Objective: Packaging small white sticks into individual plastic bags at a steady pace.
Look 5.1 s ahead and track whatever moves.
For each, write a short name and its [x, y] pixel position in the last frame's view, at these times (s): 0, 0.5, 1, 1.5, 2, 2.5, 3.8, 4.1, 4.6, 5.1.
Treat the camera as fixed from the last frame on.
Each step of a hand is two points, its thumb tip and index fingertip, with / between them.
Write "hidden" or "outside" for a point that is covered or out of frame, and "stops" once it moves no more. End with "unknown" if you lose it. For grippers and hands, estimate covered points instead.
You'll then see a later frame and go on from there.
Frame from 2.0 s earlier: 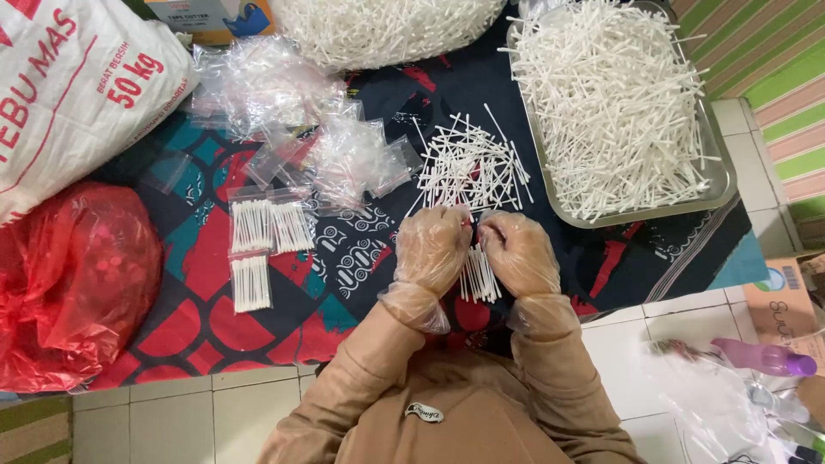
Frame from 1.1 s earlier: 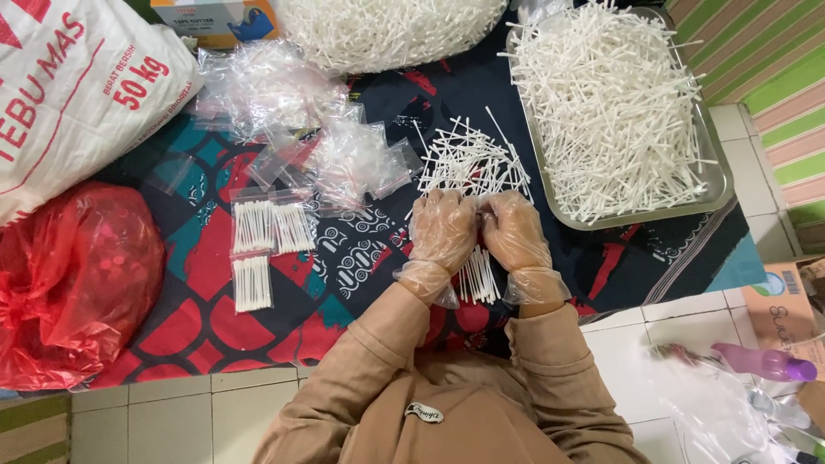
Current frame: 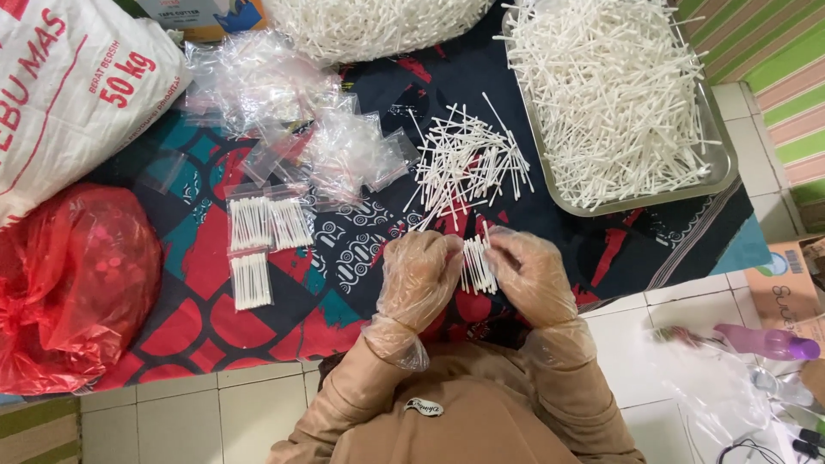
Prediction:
left hand: [462, 259]/[461, 251] [457, 235]/[442, 233] [453, 227]/[443, 241] [473, 270]/[457, 274] [452, 261]/[443, 260] [436, 227]/[426, 225] [359, 206]/[355, 196] [360, 199]/[355, 177] [358, 196]/[358, 177] [348, 195]/[352, 173]
right hand: [484, 256]/[484, 246] [473, 236]/[465, 226] [463, 226]/[456, 217] [477, 250]/[474, 246] [490, 249]/[489, 245] [479, 220]/[478, 216] [381, 229]/[373, 185] [379, 201]/[379, 145] [376, 203]/[376, 160] [370, 208]/[366, 173]

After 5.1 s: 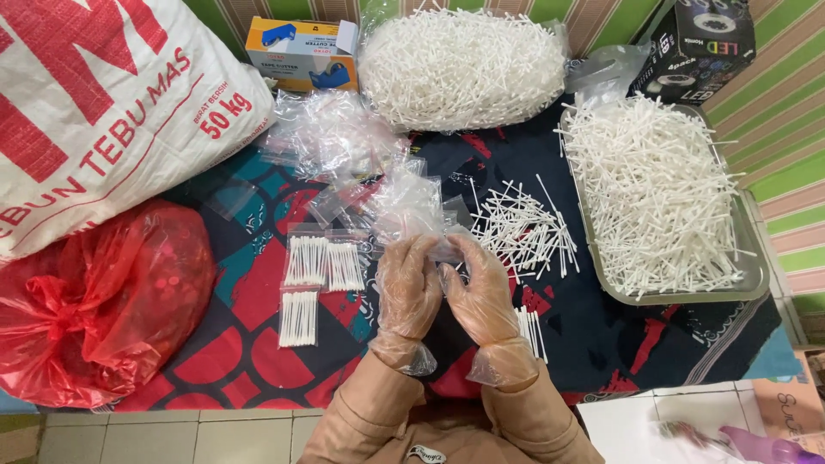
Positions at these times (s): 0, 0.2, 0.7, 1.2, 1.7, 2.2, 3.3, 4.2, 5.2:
small clear zip bag: [441, 247] [446, 257] [482, 301] [495, 327] [490, 372] [483, 367] [485, 348] [491, 366] [493, 369]
left hand: [427, 255]/[439, 237] [437, 258]/[443, 244] [491, 331]/[490, 300] [501, 379]/[505, 348] [496, 369]/[501, 351] [501, 358]/[500, 329] [487, 354]/[487, 337] [497, 369]/[500, 322] [507, 379]/[500, 338]
right hand: [443, 269]/[446, 237] [453, 276]/[456, 257] [501, 335]/[503, 313] [520, 349]/[524, 348] [491, 375]/[503, 373] [474, 388]/[486, 368] [496, 380]/[487, 357] [495, 388]/[486, 376] [494, 367]/[491, 346]

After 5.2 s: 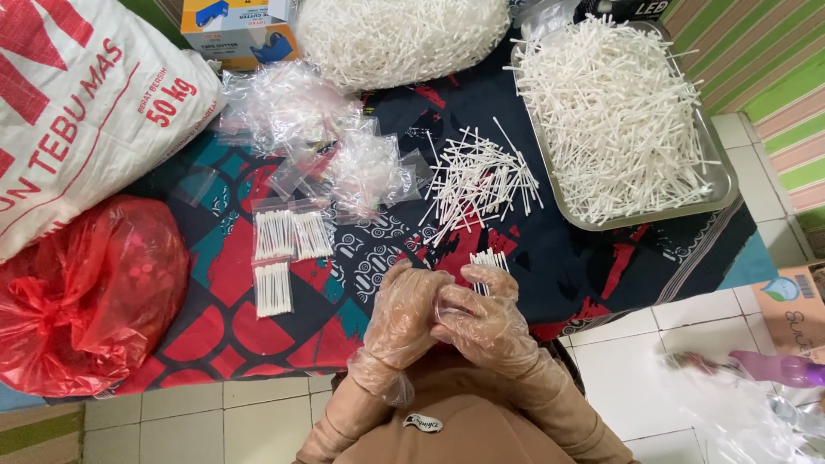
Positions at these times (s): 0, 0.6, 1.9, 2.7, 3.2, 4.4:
small clear zip bag: [442, 307] [443, 303] [449, 293] [436, 287] [450, 290] [458, 290]
left hand: [463, 318]/[452, 279] [466, 300]/[457, 280] [486, 299]/[462, 271] [475, 288]/[451, 265] [484, 297]/[464, 272] [490, 298]/[472, 271]
right hand: [435, 302]/[430, 283] [434, 319]/[440, 304] [545, 255]/[556, 247] [495, 275]/[504, 271] [522, 260]/[531, 236] [512, 260]/[510, 254]

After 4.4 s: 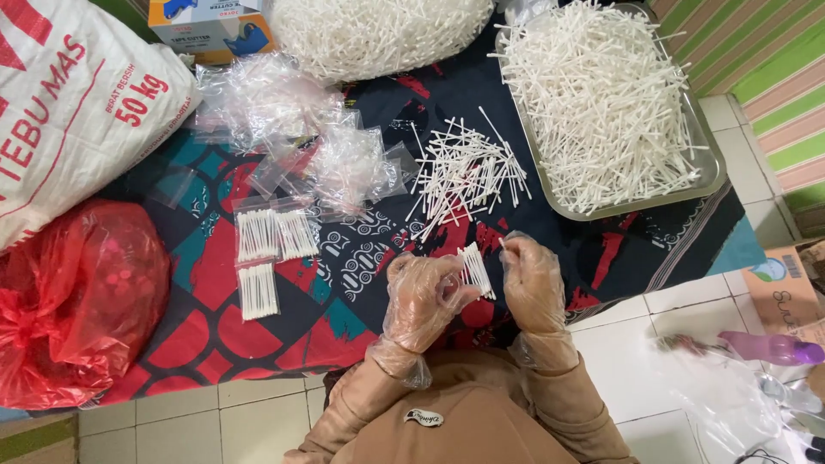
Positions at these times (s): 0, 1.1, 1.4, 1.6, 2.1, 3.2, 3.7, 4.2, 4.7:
small clear zip bag: [449, 287] [433, 287] [432, 288] [433, 294] [441, 292] [449, 291] [450, 291] [448, 300] [421, 292]
white cotton swab: hidden hidden hidden hidden hidden hidden [503, 243] [464, 287] hidden
left hand: [481, 294]/[462, 267] [466, 290]/[447, 264] [464, 291]/[445, 265] [473, 301]/[448, 272] [478, 302]/[455, 272] [478, 289]/[461, 265] [478, 290]/[460, 266] [473, 296]/[462, 263] [455, 289]/[432, 272]
right hand: [503, 253]/[502, 247] [471, 268]/[483, 266] [474, 265]/[479, 266] [481, 267]/[486, 269] [501, 261]/[503, 237] [475, 253]/[482, 252] [498, 248]/[501, 230] [453, 294]/[455, 275] [485, 259]/[491, 263]

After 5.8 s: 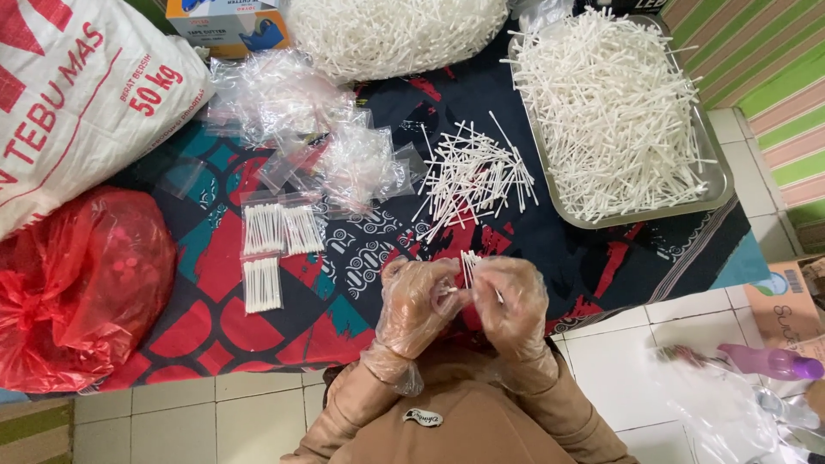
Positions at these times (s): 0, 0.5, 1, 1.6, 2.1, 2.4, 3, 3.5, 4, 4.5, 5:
small clear zip bag: [445, 294] [430, 287] [450, 291] [432, 289] [434, 291] [440, 295] [432, 294] [427, 291] [432, 293] [450, 296] [450, 302]
left hand: [472, 298]/[458, 274] [461, 289]/[442, 265] [484, 301]/[465, 269] [466, 282]/[442, 253] [464, 291]/[443, 272] [471, 294]/[448, 280] [472, 298]/[446, 272] [461, 288]/[442, 268] [461, 286]/[445, 266] [473, 291]/[463, 272] [467, 291]/[469, 274]
right hand: [470, 279]/[473, 277] [479, 263]/[487, 266] [520, 258]/[536, 246] [482, 262]/[483, 258] [485, 265]/[489, 265] [503, 267]/[513, 261] [471, 270]/[467, 262] [487, 265]/[490, 264] [491, 266]/[493, 265] [516, 275]/[532, 268] [458, 295]/[460, 288]

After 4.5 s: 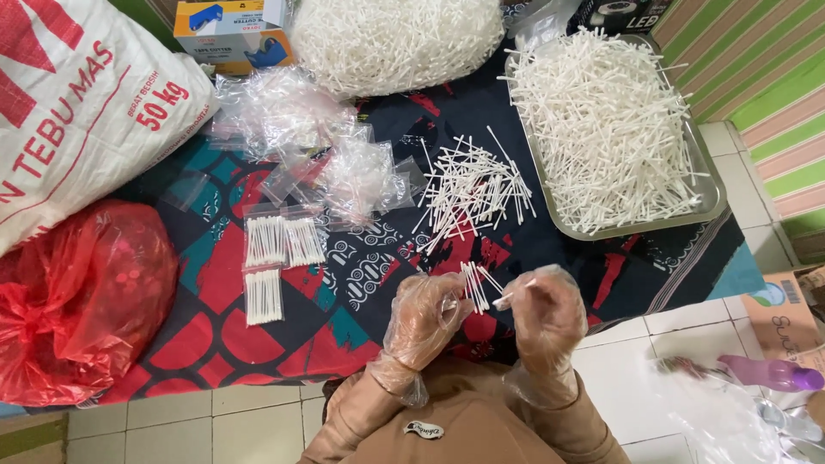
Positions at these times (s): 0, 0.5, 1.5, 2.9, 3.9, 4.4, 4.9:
small clear zip bag: [450, 307] [450, 313] [443, 308] [436, 308] [425, 302] [432, 303] [443, 305]
white cotton swab: hidden hidden hidden hidden hidden [485, 276] [507, 281]
left hand: [472, 302]/[463, 283] [467, 302]/[468, 285] [468, 300]/[459, 282] [467, 302]/[452, 288] [467, 303]/[442, 289] [471, 304]/[445, 292] [480, 303]/[458, 289]
right hand: [515, 286]/[530, 279] [458, 306]/[460, 299] [511, 273]/[503, 268] [493, 274]/[497, 277] [462, 286]/[487, 281] [480, 276]/[483, 282] [503, 276]/[514, 257]

